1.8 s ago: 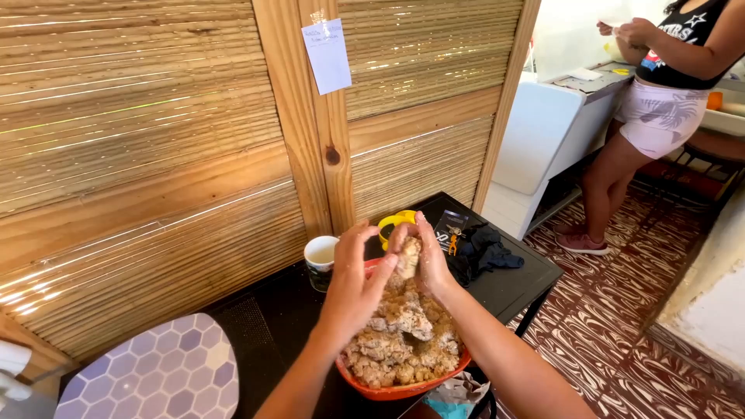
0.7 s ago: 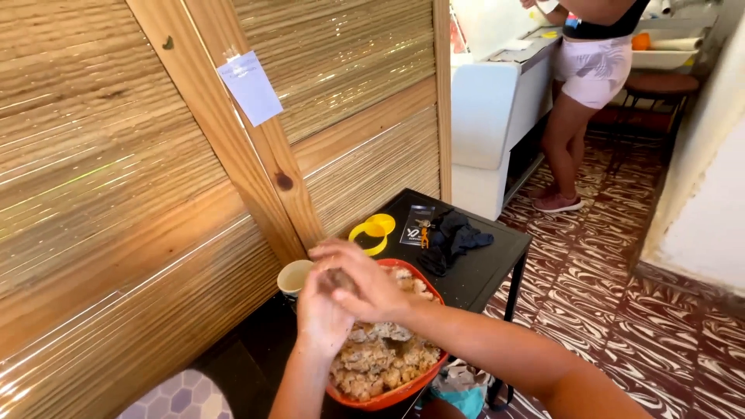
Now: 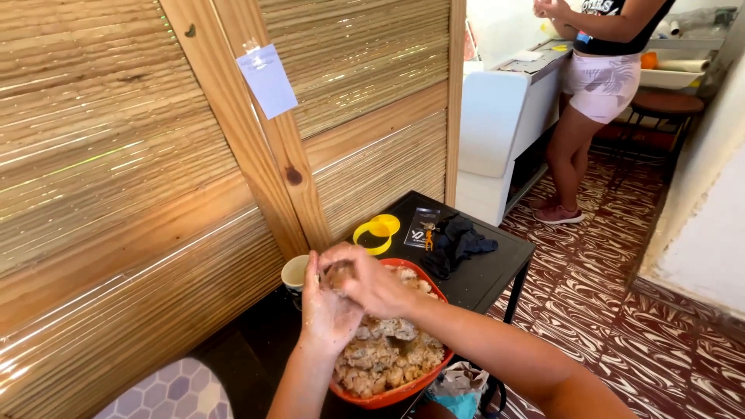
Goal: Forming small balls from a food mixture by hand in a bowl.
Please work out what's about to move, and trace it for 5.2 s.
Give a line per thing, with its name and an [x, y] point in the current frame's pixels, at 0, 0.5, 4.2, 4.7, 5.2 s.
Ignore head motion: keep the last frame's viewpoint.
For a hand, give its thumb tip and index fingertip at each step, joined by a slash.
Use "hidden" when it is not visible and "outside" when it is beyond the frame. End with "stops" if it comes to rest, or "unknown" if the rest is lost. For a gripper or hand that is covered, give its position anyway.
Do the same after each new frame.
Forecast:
left hand: [316, 252]/[344, 257] [299, 251]/[318, 239] unknown
right hand: [338, 281]/[314, 274] [341, 295]/[321, 229] unknown

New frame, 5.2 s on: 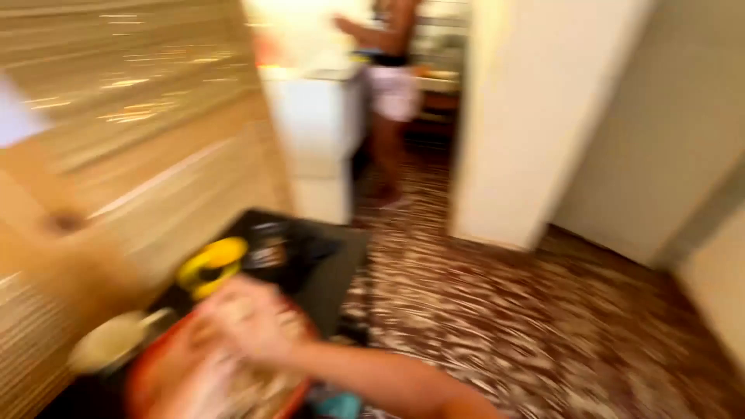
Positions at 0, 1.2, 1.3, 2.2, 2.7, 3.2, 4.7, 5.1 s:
ball of ground meat mixture: hidden [166, 334] [179, 319] [157, 355] [186, 310] [121, 354] [107, 371] [134, 348]
left hand: [285, 329]/[282, 308] [128, 357]/[122, 376] [115, 358]/[104, 376] [168, 356]/[146, 340] [191, 400]/[182, 390] [68, 349]/[130, 322] [65, 361]/[129, 329] [43, 366]/[153, 299]
right hand: [197, 341]/[185, 354] [157, 364]/[154, 339] [162, 347]/[166, 320] [148, 339]/[139, 329] [172, 316]/[170, 293] [111, 392]/[91, 340] outside/[69, 378] [124, 300]/[95, 307]

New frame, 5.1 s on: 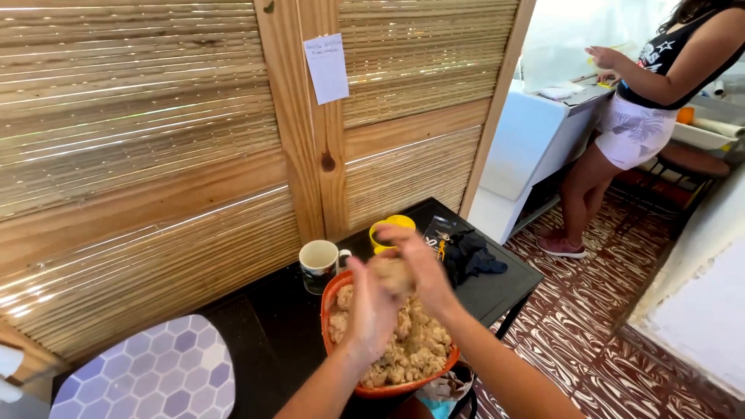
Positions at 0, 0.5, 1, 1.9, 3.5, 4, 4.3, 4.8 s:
ball of ground meat mixture: [390, 275] [380, 284] [371, 283] [370, 309] hidden [390, 312] [401, 277] [390, 289]
left hand: [348, 258]/[406, 247] [307, 249]/[355, 238] [329, 256]/[352, 236] [334, 269]/[330, 237] [381, 241]/[392, 240] [384, 277]/[397, 291] [388, 270]/[393, 263] [330, 255]/[365, 242]
right hand: [404, 241]/[378, 236] [378, 251]/[368, 282] [418, 226]/[389, 211] [388, 269]/[381, 237] [411, 304]/[397, 250] [433, 258]/[410, 225] [416, 247]/[395, 250] [373, 304]/[355, 240]

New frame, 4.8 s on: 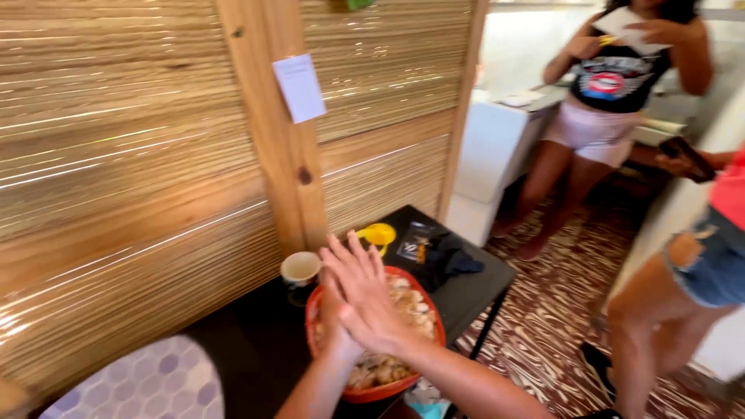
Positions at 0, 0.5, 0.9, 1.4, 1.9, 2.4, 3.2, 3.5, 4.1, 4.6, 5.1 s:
ball of ground meat mixture: [368, 288] [358, 301] [358, 290] [358, 276] [364, 294] stops
ball of ground meat mixture: hidden hidden hidden hidden hidden hidden [346, 341] [370, 339] [371, 328] [383, 322] [377, 305]
left hand: [308, 260]/[342, 247] [308, 270]/[336, 243] [312, 248]/[343, 236] [302, 249]/[329, 228] [324, 250]/[333, 245] [361, 309]/[360, 279] [329, 355]/[335, 327] [367, 361]/[360, 333] [364, 342]/[359, 300] [370, 334]/[375, 322] [362, 310]/[369, 295]
right hand: [349, 299]/[331, 243] [341, 296]/[339, 290] [365, 293]/[350, 245] [347, 291]/[332, 261] [367, 306]/[360, 283] [381, 344]/[372, 328] [371, 361]/[350, 332] [375, 353]/[366, 333] [372, 344]/[367, 319] [387, 333]/[389, 315] [399, 310]/[391, 292]

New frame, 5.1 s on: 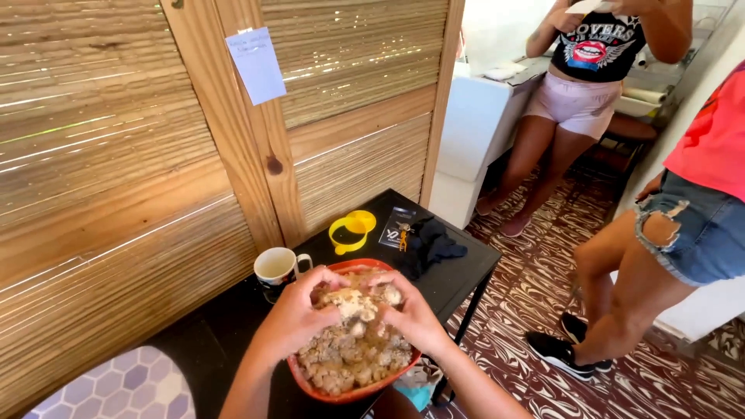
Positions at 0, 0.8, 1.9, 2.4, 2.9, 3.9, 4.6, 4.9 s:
ball of ground meat mixture: [353, 305] [364, 306] [377, 288] [322, 294] [332, 304] [367, 297] [383, 291] [377, 293]
left hand: [337, 313]/[344, 295] [355, 319]/[361, 301] [362, 293]/[365, 271] [291, 275]/[347, 264] [313, 266]/[334, 288] [312, 354]/[307, 336] [384, 306]/[377, 296] [397, 323]/[398, 309]
right hand: [377, 309]/[367, 290] [372, 317]/[370, 304] [377, 282]/[378, 281] [332, 299]/[321, 285] [364, 271]/[346, 271] [363, 282]/[363, 292] [406, 266]/[378, 267] [376, 258]/[362, 278]

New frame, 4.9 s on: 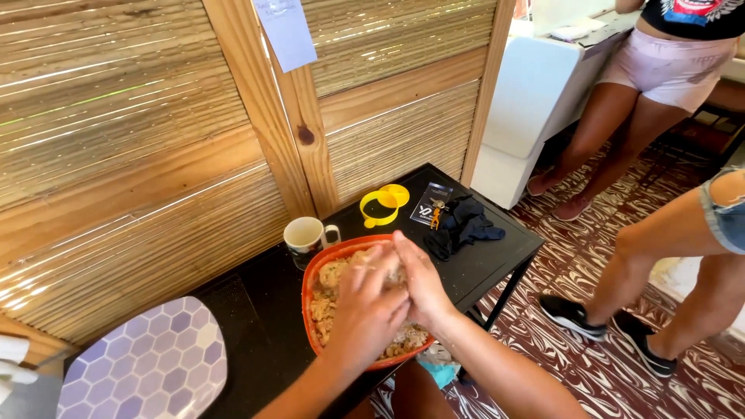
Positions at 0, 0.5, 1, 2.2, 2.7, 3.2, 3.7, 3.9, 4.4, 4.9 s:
ball of ground meat mixture: [391, 275] [363, 281] hidden hidden [385, 258] [378, 269] [371, 279] [396, 277] [324, 296] hidden
left hand: [409, 307]/[412, 293] [326, 252]/[354, 243] [320, 258]/[343, 272] [328, 257]/[366, 241] [352, 242]/[377, 217] [313, 254]/[349, 255] [330, 257]/[385, 251] [293, 254]/[346, 245] [298, 245]/[315, 274] [363, 233]/[354, 234]
right hand: [392, 238]/[377, 258] [354, 244]/[360, 277] [325, 335]/[322, 249] [367, 307]/[341, 267] [404, 209]/[375, 209] [329, 285]/[322, 245] [405, 239]/[378, 242] [409, 231]/[390, 248] [379, 266]/[359, 233] [394, 299]/[395, 273]

